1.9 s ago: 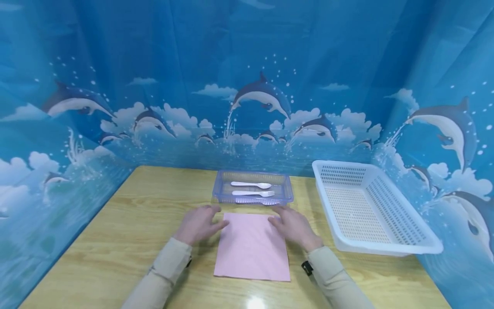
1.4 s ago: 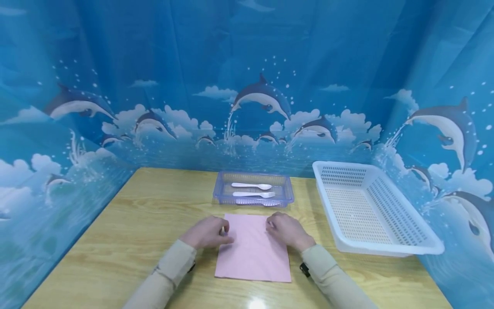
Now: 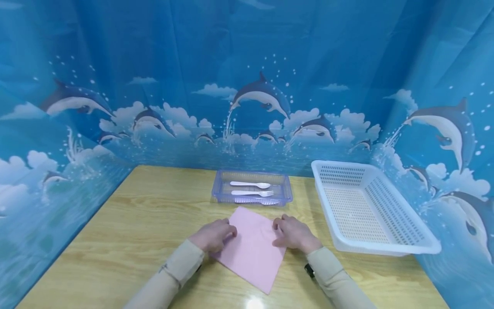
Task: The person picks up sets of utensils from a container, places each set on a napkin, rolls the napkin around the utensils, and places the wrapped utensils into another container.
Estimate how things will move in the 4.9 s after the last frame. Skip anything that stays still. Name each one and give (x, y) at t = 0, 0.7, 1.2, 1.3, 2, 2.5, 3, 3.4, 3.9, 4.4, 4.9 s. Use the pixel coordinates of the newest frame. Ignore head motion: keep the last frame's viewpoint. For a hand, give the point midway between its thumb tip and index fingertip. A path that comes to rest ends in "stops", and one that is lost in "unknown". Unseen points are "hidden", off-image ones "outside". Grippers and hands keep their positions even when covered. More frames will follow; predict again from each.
left hand: (226, 243) (228, 239) (230, 243) (232, 243) (232, 220) (221, 201) (222, 192) stops
right hand: (274, 238) (274, 245) (269, 243) (271, 243) (268, 231) (268, 207) (263, 197) (258, 198) (256, 200) (260, 203) (261, 203)

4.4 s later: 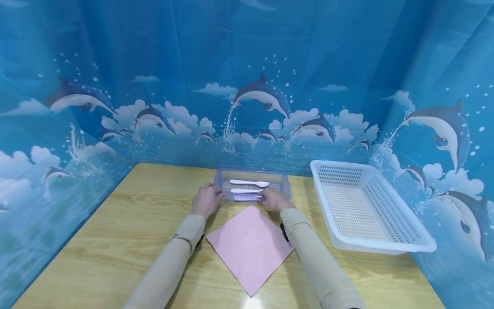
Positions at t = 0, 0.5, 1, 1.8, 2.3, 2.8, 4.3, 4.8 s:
white plastic knife: (254, 198) (255, 197) (255, 195) (256, 191) (259, 183) (262, 175) (258, 184) (257, 193)
left hand: (223, 193) (223, 193) (223, 193) (224, 190) (224, 189) (225, 188) (226, 197) (227, 210)
right hand: (259, 201) (261, 201) (259, 200) (257, 196) (260, 187) (263, 180) (258, 191) (255, 197)

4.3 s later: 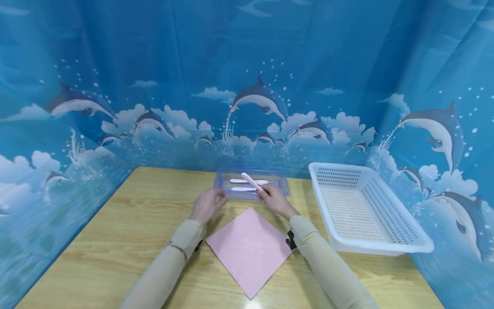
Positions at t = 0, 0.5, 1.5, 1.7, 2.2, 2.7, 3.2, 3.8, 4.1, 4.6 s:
white plastic knife: (257, 186) (256, 195) (259, 220) (260, 219) (254, 224) stops
left hand: (226, 200) (226, 212) (229, 231) (229, 234) (226, 240) stops
right hand: (257, 193) (254, 199) (255, 215) (254, 215) (249, 218) (246, 218) (245, 218) (246, 221) stops

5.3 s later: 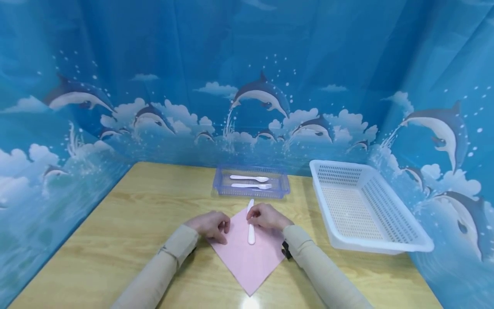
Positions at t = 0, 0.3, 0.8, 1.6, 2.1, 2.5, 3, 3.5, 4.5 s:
left hand: (225, 240) (225, 239) (225, 239) (228, 209) (223, 194) (223, 187) (224, 186) (223, 187) (223, 189)
right hand: (247, 222) (248, 222) (248, 221) (244, 207) (251, 190) (256, 185) (257, 186) (258, 189) (251, 183)

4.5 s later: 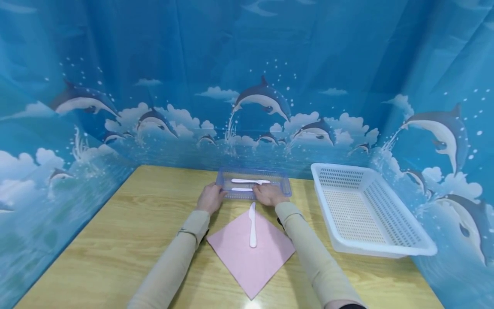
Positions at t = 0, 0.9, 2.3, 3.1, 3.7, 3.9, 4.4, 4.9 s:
white plastic fork: (252, 190) (253, 185) (251, 178) (253, 183) (251, 196) (251, 199) (247, 207) (245, 214)
left hand: (224, 192) (224, 192) (224, 191) (229, 202) (233, 222) (232, 229) (225, 241) (222, 243)
right hand: (252, 186) (252, 189) (257, 169) (258, 168) (252, 179) (250, 183) (246, 191) (244, 198)

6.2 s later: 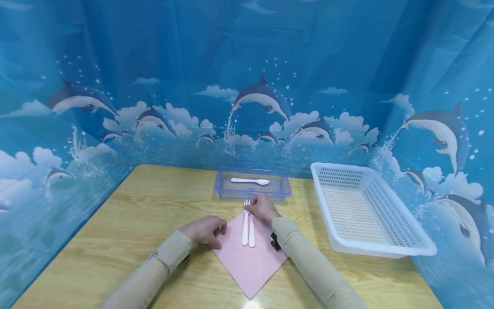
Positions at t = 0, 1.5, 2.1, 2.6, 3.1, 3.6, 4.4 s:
left hand: (221, 242) (225, 228) (226, 191) stops
right hand: (248, 209) (252, 190) (259, 183) (262, 184) (256, 183) (259, 185) (270, 179)

